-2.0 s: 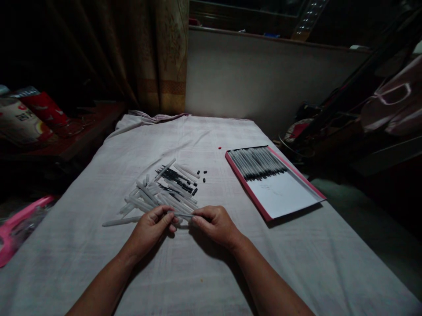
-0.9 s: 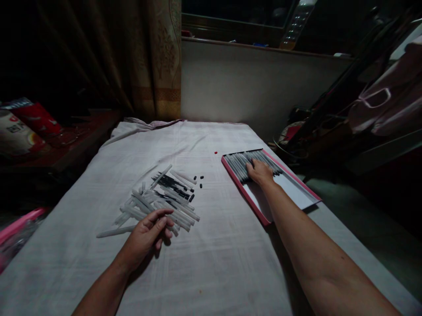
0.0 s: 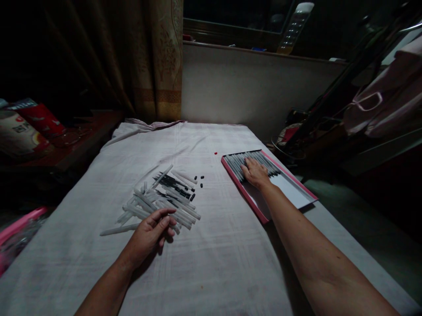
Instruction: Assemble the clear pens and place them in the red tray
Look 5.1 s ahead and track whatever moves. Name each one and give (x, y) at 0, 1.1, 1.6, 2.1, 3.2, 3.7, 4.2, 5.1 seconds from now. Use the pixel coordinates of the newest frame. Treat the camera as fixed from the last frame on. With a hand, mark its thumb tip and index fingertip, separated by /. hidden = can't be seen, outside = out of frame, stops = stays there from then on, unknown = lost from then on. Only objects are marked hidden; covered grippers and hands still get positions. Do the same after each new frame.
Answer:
clear pen barrel: hidden hidden hidden (180, 215) (131, 194) (157, 208) (157, 207) (163, 207)
black ink refill: hidden hidden hidden hidden hidden (184, 181) (177, 189) hidden
left hand: (173, 217)/(173, 212) (127, 201)/(126, 198) (142, 206)/(141, 204) (174, 226)/(177, 214) (131, 204)/(134, 199) (154, 213)/(157, 206) (154, 213)/(157, 206) (159, 214)/(162, 208)
right hand: (242, 166)/(243, 160) (193, 208)/(192, 207) (203, 214)/(201, 213) (195, 219)/(193, 218) (151, 186)/(151, 187) (196, 169)/(197, 171) (188, 173)/(188, 176) (193, 200)/(191, 199)

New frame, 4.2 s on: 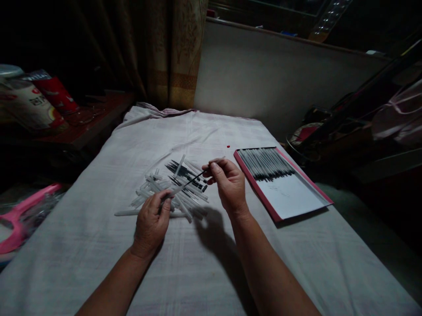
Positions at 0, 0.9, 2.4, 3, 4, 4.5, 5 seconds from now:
clear pen barrel: (171, 194) (177, 194) (183, 196) stops
left hand: (169, 199)/(171, 193) (173, 201)/(175, 195) (176, 204)/(179, 196) stops
right hand: (210, 163)/(208, 166) (205, 191)/(202, 190) (192, 189)/(194, 196) (193, 191)/(195, 197) (195, 192)/(194, 195) (196, 193)/(193, 193) (193, 191)/(196, 198)

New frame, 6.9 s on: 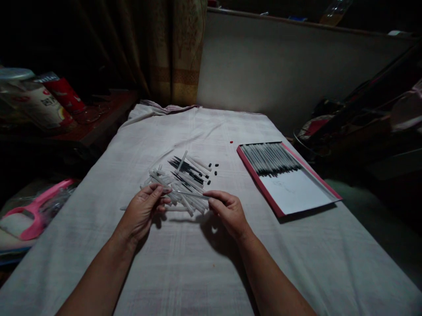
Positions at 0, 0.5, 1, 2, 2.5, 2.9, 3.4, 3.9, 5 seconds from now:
clear pen barrel: (189, 195) (189, 198) (197, 205) (194, 204) (288, 151) (277, 155) hidden hidden hidden
clear pen cap: (162, 190) (166, 195) (182, 205) (180, 204) hidden hidden hidden hidden hidden
left hand: (168, 189)/(163, 189) (175, 192)/(169, 193) (187, 206)/(185, 206) (185, 200)/(181, 213) (178, 195)/(177, 201) (178, 195)/(177, 199) (178, 196)/(177, 199) (177, 196)/(177, 199) (172, 194)/(173, 190)
right hand: (208, 201)/(201, 197) (205, 202)/(199, 199) (210, 208)/(210, 215) (208, 204)/(207, 212) (288, 157)/(286, 158) (278, 157)/(279, 157) (266, 152)/(262, 150) (212, 171)/(212, 171) (200, 171)/(198, 172)

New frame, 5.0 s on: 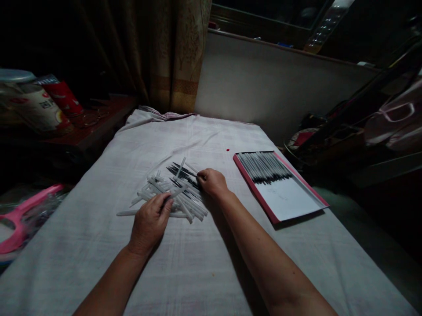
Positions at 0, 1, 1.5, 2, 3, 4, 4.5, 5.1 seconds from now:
clear pen barrel: (174, 195) (170, 192) (177, 195) (184, 196) (182, 196) (176, 194) (182, 195) (184, 197)
black ink refill: (193, 174) (212, 179) (205, 186) (194, 193) hidden hidden hidden hidden
right hand: (199, 177)/(196, 178) (224, 178)/(224, 178) (218, 182)/(218, 183) (201, 192)/(200, 188) (206, 186)/(201, 182) (205, 191)/(200, 190) (197, 192)/(190, 187) (199, 193)/(195, 193)

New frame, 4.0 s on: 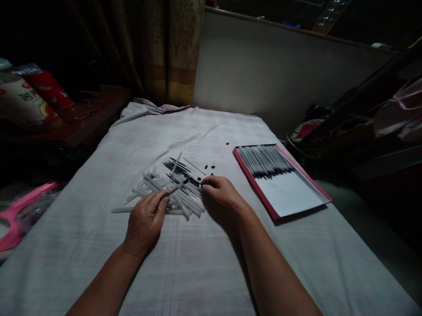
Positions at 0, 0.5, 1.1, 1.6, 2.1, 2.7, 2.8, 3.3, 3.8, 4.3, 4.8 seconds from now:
clear pen barrel: (172, 190) (178, 192) (180, 193) (180, 195) (181, 194) (183, 197) (187, 190) (211, 184) (195, 194) (186, 198) (189, 203)
small black end plug: (201, 185) (192, 185) (193, 188) (192, 189) (193, 188) hidden hidden hidden hidden hidden hidden
clear pen cap: hidden hidden hidden hidden hidden hidden hidden hidden (154, 193) (160, 194) (170, 204)
left hand: (167, 199)/(170, 192) (171, 201)/(174, 194) (172, 203)/(175, 196) (173, 203)/(175, 196) (173, 202)/(175, 196) (172, 202)/(173, 196) (160, 196)/(162, 191) (134, 196)/(130, 196) (158, 190)/(156, 189) (164, 192)/(162, 191) (178, 203)/(173, 201)
right hand: (203, 187)/(198, 186) (194, 188)/(186, 183) (195, 190)/(191, 190) (193, 191)/(191, 193) (194, 192)/(191, 192) (198, 196)/(195, 197) (207, 192)/(206, 193) (223, 189)/(220, 185) (211, 198)/(206, 193) (202, 203)/(199, 199) (201, 207)/(196, 202)

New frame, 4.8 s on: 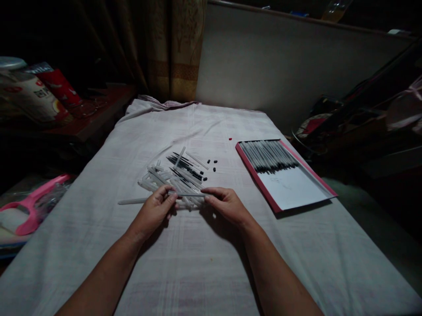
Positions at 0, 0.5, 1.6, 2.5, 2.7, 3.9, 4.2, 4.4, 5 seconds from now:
clear pen barrel: (191, 195) (195, 200) (285, 147) hidden hidden hidden hidden hidden hidden
clear pen cap: (173, 195) (180, 202) hidden hidden hidden hidden hidden hidden hidden
black ink refill: hidden hidden hidden hidden hidden hidden hidden (191, 161) (210, 166)
left hand: (181, 193)/(176, 193) (185, 204)/(184, 203) (182, 194)/(181, 193) (180, 195)/(181, 194) (180, 195)/(182, 194) (171, 191)/(174, 186) (172, 191)/(175, 186) (171, 190)/(174, 185) (170, 190)/(174, 182)
right hand: (203, 198)/(198, 194) (206, 201)/(205, 204) (286, 152)/(285, 154) (235, 151)/(231, 149) (212, 166)/(212, 165) (196, 165)/(196, 166) (197, 166)/(197, 165) (202, 165)/(201, 164) (225, 154)/(226, 159)

